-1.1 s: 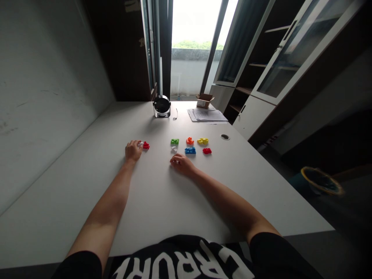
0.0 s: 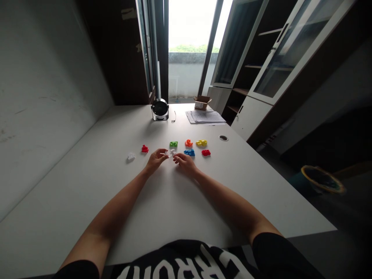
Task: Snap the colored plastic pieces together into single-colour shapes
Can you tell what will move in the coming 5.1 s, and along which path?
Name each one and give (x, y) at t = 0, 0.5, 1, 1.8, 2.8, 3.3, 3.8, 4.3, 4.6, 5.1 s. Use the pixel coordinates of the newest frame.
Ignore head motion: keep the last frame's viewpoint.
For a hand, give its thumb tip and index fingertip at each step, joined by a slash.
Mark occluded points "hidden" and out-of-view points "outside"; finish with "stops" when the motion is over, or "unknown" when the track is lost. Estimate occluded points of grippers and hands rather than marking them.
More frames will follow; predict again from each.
left hand: (168, 156)/(168, 152) (172, 160)/(172, 155) (169, 157)/(171, 157) stops

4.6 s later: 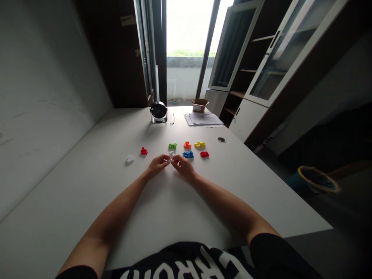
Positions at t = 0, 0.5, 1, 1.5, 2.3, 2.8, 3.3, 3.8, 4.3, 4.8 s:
right hand: (172, 162)/(173, 161) (172, 162)/(174, 163) (175, 163)/(173, 160) (176, 163)/(175, 161) (174, 162)/(174, 159) (173, 162)/(174, 162) (173, 163)/(173, 160) (173, 162)/(175, 161) (179, 157)/(178, 157) (176, 157)/(174, 151)

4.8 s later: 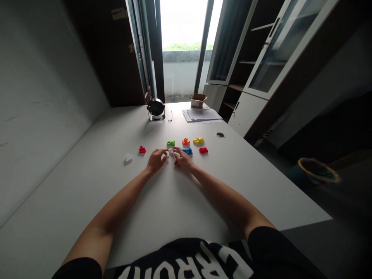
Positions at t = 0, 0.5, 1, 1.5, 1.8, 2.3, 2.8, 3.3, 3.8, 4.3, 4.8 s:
red plastic piece: (142, 149) (142, 149) (142, 149) (142, 149) (142, 149) (142, 149) (142, 149) (146, 148) (145, 147) (148, 149) (150, 149)
left hand: (166, 156)/(169, 151) (167, 155)/(170, 149) (168, 155)/(169, 150) (169, 157)/(169, 148) (169, 157)/(170, 146) (169, 156)/(169, 149) (162, 153)/(163, 148) (146, 151)/(149, 148) (145, 150)/(147, 147) (147, 151)/(150, 146) (149, 152)/(149, 150)
right hand: (174, 154)/(172, 148) (173, 154)/(171, 150) (173, 154)/(171, 151) (173, 155)/(171, 151) (173, 155)/(171, 151) (173, 154)/(171, 151) (174, 155)/(172, 153) (174, 158)/(171, 156) stops

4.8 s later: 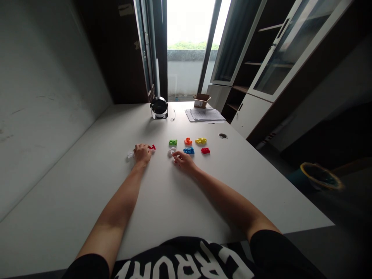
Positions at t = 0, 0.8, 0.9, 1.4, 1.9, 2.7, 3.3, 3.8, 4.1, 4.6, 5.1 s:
red plastic piece: (152, 147) (172, 153) stops
left hand: (151, 150)/(151, 149) (171, 155)/(174, 153) stops
right hand: (175, 158)/(173, 157) (175, 155)/(176, 154) (175, 156)/(176, 154) (178, 154)/(176, 150) (176, 155)/(175, 153) stops

